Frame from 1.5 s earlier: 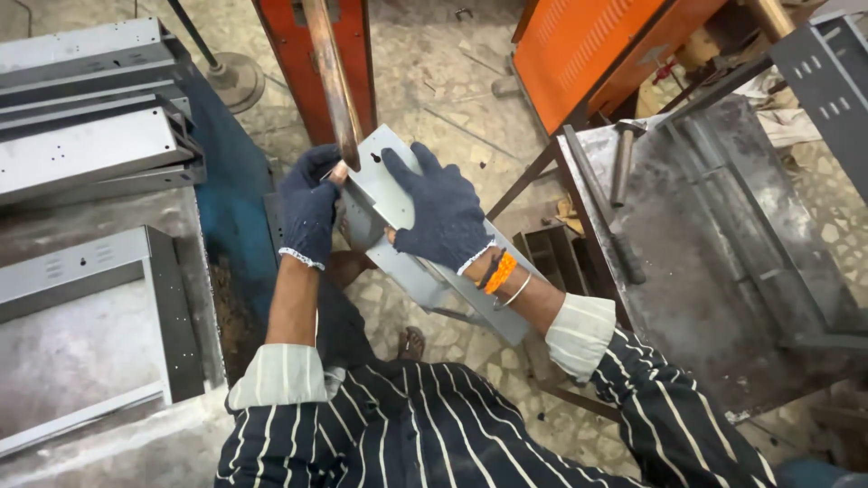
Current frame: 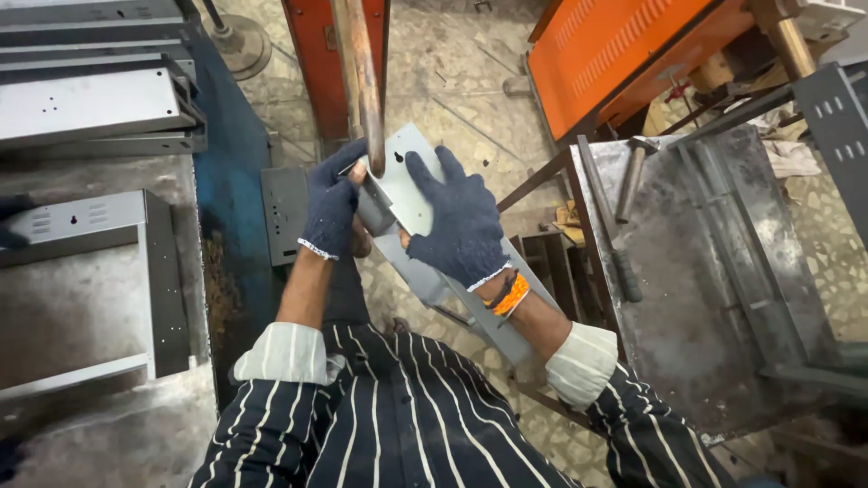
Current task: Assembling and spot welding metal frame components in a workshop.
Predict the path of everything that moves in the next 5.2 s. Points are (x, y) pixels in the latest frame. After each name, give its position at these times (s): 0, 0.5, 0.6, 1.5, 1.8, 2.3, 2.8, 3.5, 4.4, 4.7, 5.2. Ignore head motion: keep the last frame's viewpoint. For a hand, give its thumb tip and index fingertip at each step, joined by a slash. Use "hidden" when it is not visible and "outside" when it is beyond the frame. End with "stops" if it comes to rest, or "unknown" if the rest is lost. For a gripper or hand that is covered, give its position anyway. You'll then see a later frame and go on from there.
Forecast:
grey sheet-metal frame: (441, 251) (443, 248) (441, 249) (444, 250) (442, 249) (446, 248) (443, 249) (441, 246) (494, 201) stops
small flat metal strip: (376, 194) (379, 195) (378, 197) (379, 194) (378, 198) (378, 193) (380, 193) (383, 206) (406, 197) stops
left hand: (366, 166)/(370, 147) (367, 169)/(371, 149) (369, 170)/(372, 151) (367, 160)/(373, 150) (359, 164)/(362, 155) (407, 194)/(370, 156) (399, 192)/(369, 160) (394, 202)/(361, 158) (430, 203)/(384, 181) (431, 202)/(380, 182) (432, 202)/(380, 167)
right hand: (406, 236)/(411, 155) (406, 239)/(411, 156) (406, 239)/(410, 155) (408, 234)/(415, 152) (406, 235)/(416, 153) (406, 238)/(416, 153) (410, 238)/(419, 154) (406, 240)/(413, 158) (465, 224)/(427, 155) (462, 216)/(425, 156) (455, 222)/(425, 153)

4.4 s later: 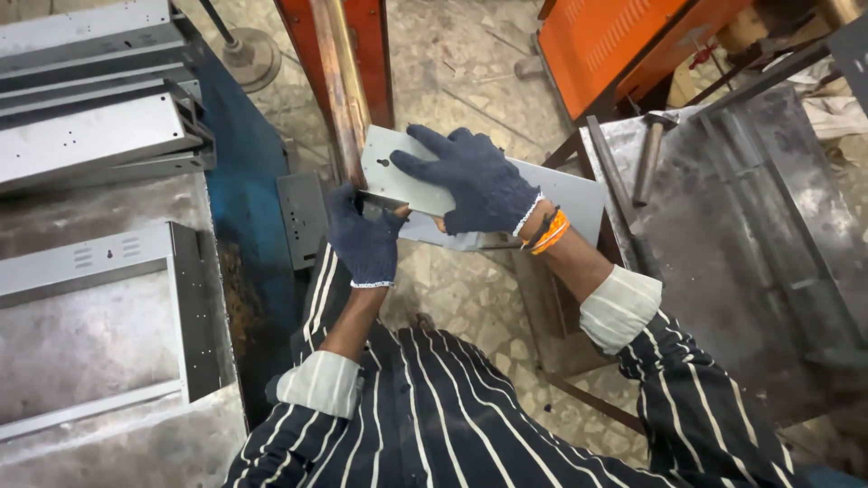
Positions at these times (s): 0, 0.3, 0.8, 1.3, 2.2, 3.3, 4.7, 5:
grey sheet-metal frame: (475, 201) (474, 197) (468, 198) (438, 247) (467, 296) (533, 328) (424, 315) (435, 292)
small flat metal strip: (384, 202) (380, 202) (377, 198) (365, 206) hidden hidden hidden (532, 318)
left hand: (410, 206)/(359, 187) (410, 206)/(355, 189) (410, 206)/(352, 173) (397, 216)/(350, 166) (382, 250)/(380, 211) (420, 246)/(427, 246) (512, 313)/(519, 289) (486, 329)/(510, 315)
right hand: (444, 227)/(393, 160) (440, 220)/(391, 160) (432, 226)/(391, 158) (411, 249)/(397, 171) (421, 279)/(462, 192) (660, 368)/(723, 259) (474, 321)/(476, 310) (499, 313)/(501, 301)

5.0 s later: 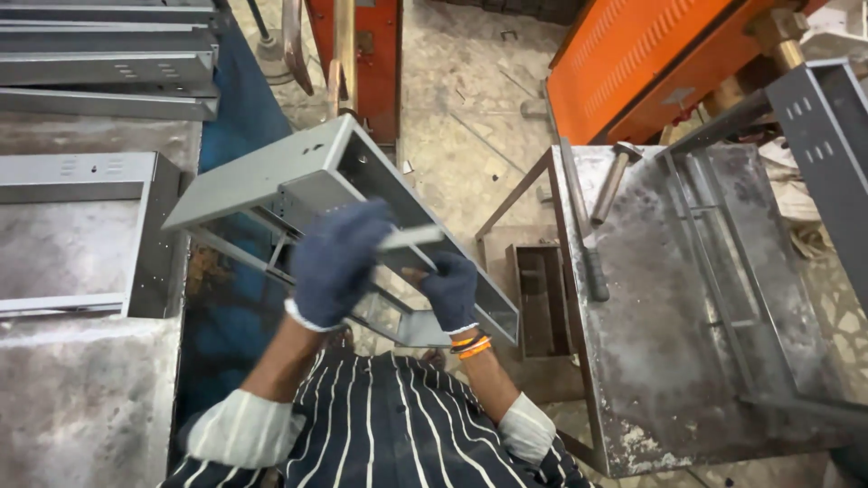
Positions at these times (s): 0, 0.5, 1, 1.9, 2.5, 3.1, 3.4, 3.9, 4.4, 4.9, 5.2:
grey sheet-metal frame: (355, 237) (349, 254) (288, 278) (268, 193) (256, 197) (264, 180) (266, 182) (260, 179) (257, 176) (255, 189) (251, 193)
small flat metal strip: (411, 237) (295, 164) (277, 193) (236, 88) (263, 146) (352, 102) (351, 104) hidden hidden hidden hidden
left hand: (369, 243)/(386, 225) (272, 172)/(279, 198) (262, 199)/(276, 229) (220, 99)/(245, 131) (234, 145)/(251, 157) (270, 137)/(253, 92) (276, 132)/(260, 94) (272, 130)/(267, 98) (270, 129)/(263, 99) (266, 131)/(264, 105) (262, 132)/(259, 101)
right hand: (412, 269)/(418, 261) (420, 288)/(431, 282) (366, 258)/(379, 227) (305, 158)/(335, 98) (305, 149)/(342, 116) (367, 126)/(364, 120) (362, 116)/(359, 101) (338, 83)/(330, 74) (315, 126)/(320, 62) (303, 133)/(328, 82) (301, 137)/(327, 87)

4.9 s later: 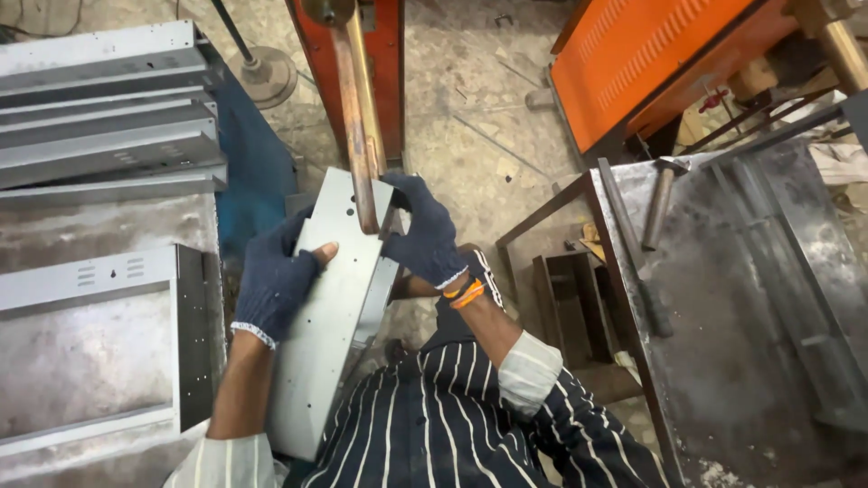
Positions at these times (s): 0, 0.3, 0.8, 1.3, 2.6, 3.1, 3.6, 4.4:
grey sheet-metal frame: (330, 312) (327, 317) (326, 315) (328, 322) (331, 327) (326, 325) (328, 310) (272, 281)
left hand: (332, 248)/(321, 214) (329, 253)/(317, 214) (328, 256)/(315, 219) (331, 235)/(312, 207) (334, 243)/(321, 211) (335, 239)/(325, 205) (338, 227)/(333, 193) (321, 197)/(300, 174)
right hand: (367, 238)/(387, 180) (366, 242)/(386, 185) (367, 244)/(386, 187) (393, 211)/(377, 193) (390, 211)/(381, 198) (368, 256)/(388, 197) (371, 248)/(393, 190) (365, 261)/(387, 204)

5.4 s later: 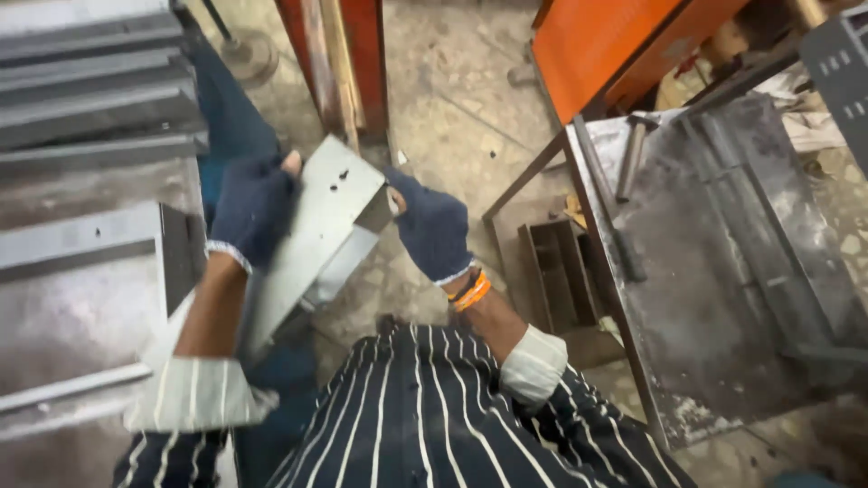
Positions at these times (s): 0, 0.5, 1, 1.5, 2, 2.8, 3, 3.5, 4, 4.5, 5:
grey sheet-metal frame: (301, 258) (316, 340) (464, 362) (614, 324) (791, 315) (834, 230) (813, 236) (776, 256) (766, 256) (785, 253) (813, 266)
grey sheet-metal frame: (793, 190) (793, 190) (793, 190) (793, 190) (793, 190) (793, 190) (793, 190) (793, 190) (793, 190) outside outside
small flat metal strip: (395, 199) (439, 226) (555, 330) (659, 200) (606, 137) (665, 187) (667, 186) (659, 188) (665, 193) (666, 198) (662, 200)
left hand: (296, 153)/(296, 182) (375, 240)/(376, 220) (549, 342)/(541, 337) (664, 228)/(649, 242) (609, 138)/(608, 153) (675, 197)/(668, 219) (679, 193)/(672, 215) (670, 193)/(662, 214) (676, 198)/(668, 218) (676, 205)/(669, 223) (674, 207)/(663, 226)
right hand: (393, 188)/(390, 172) (463, 229)/(466, 216) (598, 374)/(593, 355) (623, 394)/(642, 404) (798, 266)/(835, 270) (795, 154)/(836, 135) (720, 215)/(734, 193) (728, 246)/(736, 246) (714, 258)/(725, 265) (720, 246)/(735, 260) (731, 247)/(745, 254)

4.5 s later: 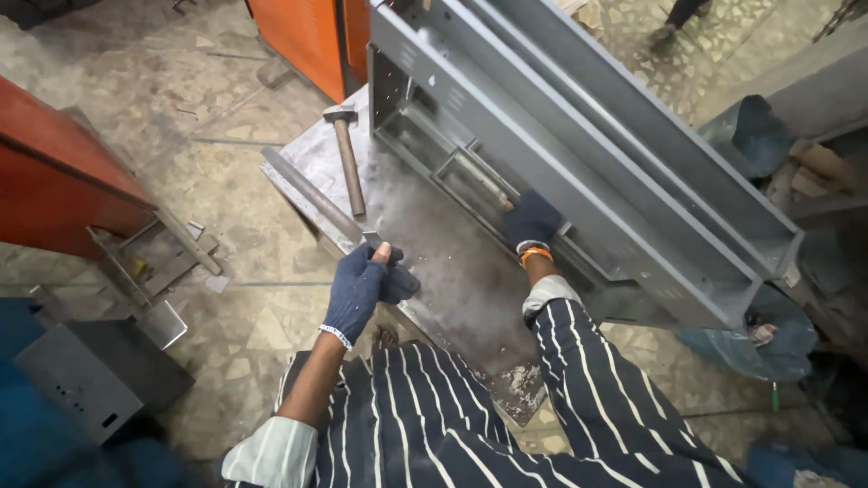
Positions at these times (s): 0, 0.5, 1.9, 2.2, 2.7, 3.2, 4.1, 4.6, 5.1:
grey sheet-metal frame: (549, 183) (581, 176) (303, 263) (303, 263) (303, 263) hidden hidden hidden hidden
grey sheet-metal frame: (637, 122) (678, 119) (304, 239) (304, 239) (304, 239) hidden hidden hidden hidden
small flat metal strip: (374, 240) (373, 244) hidden hidden hidden (121, 449) outside outside outside
left hand: (383, 246)/(398, 258) (382, 249)/(394, 264) outside outside outside (134, 457)/(146, 457) outside outside outside
right hand: (501, 200)/(522, 202) (518, 187)/(534, 184) outside outside outside/(84, 477) (189, 358)/(168, 367) outside outside outside

